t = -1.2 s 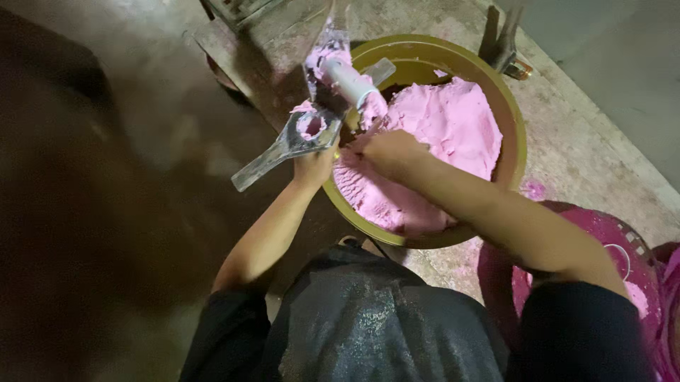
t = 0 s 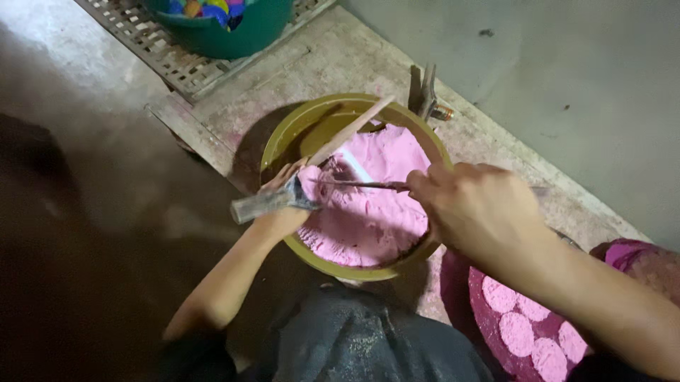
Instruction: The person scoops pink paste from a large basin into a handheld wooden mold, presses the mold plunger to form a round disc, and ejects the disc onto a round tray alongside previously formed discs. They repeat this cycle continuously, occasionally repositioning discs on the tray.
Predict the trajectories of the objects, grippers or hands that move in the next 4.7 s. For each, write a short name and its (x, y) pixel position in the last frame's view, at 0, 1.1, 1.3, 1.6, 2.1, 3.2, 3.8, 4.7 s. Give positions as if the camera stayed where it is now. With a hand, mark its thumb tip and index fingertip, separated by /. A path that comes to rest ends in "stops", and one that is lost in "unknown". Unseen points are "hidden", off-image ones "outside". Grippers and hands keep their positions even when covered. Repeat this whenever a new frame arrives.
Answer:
wooden dough press with plunger: (313, 175) (314, 173) (320, 177) (300, 168) (316, 187) (302, 146) (295, 145) (315, 252)
thin flat spatula stick: (382, 185) (372, 165) (363, 185) (370, 186) (359, 191) (356, 157) (338, 254) (338, 254)
left hand: (325, 188)/(324, 169) (314, 178)/(315, 147) (326, 174)/(323, 138) (315, 176)/(323, 172) (319, 191)/(323, 181) (320, 167)/(288, 117) (306, 178)/(312, 173) (348, 281)/(361, 240)
right hand: (436, 208)/(427, 189) (436, 188)/(423, 178) (384, 194)/(379, 186) (410, 206)/(397, 190) (384, 208)/(377, 200) (369, 186)/(363, 162) (360, 192)/(361, 146) (356, 298)/(376, 231)

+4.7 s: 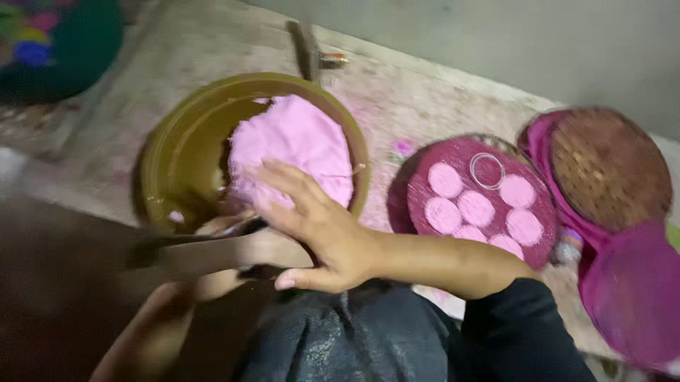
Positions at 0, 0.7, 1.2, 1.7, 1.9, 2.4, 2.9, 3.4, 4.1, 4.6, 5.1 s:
wooden dough press with plunger: (228, 253) (574, 279) (586, 286) (567, 257) (557, 256) (559, 260) (584, 266) (517, 241) (495, 246) (485, 222) (484, 223)
round tray with magenta mesh and pink discs: (481, 207) (481, 207) (470, 214) (460, 223) (457, 224) (462, 218) (475, 217) (490, 215) stops
left hand: (290, 259)/(285, 215) (461, 159)/(455, 116) (457, 157)/(450, 150) (399, 201)/(397, 198) (399, 225)/(395, 213) (409, 246)/(376, 212) (424, 249)/(418, 225) (445, 211)/(432, 184) (430, 178)/(479, 173) (417, 163)/(432, 160) (418, 162)/(429, 169)
right hand: (283, 280)/(263, 207) (533, 340)/(542, 312) (546, 337)/(559, 308) (535, 309)/(540, 299) (529, 312)/(532, 301) (530, 322)/(533, 296) (549, 324)/(554, 281) (572, 314)/(522, 272) (556, 294)/(495, 300) (531, 242)/(518, 277) (518, 241)/(510, 263)

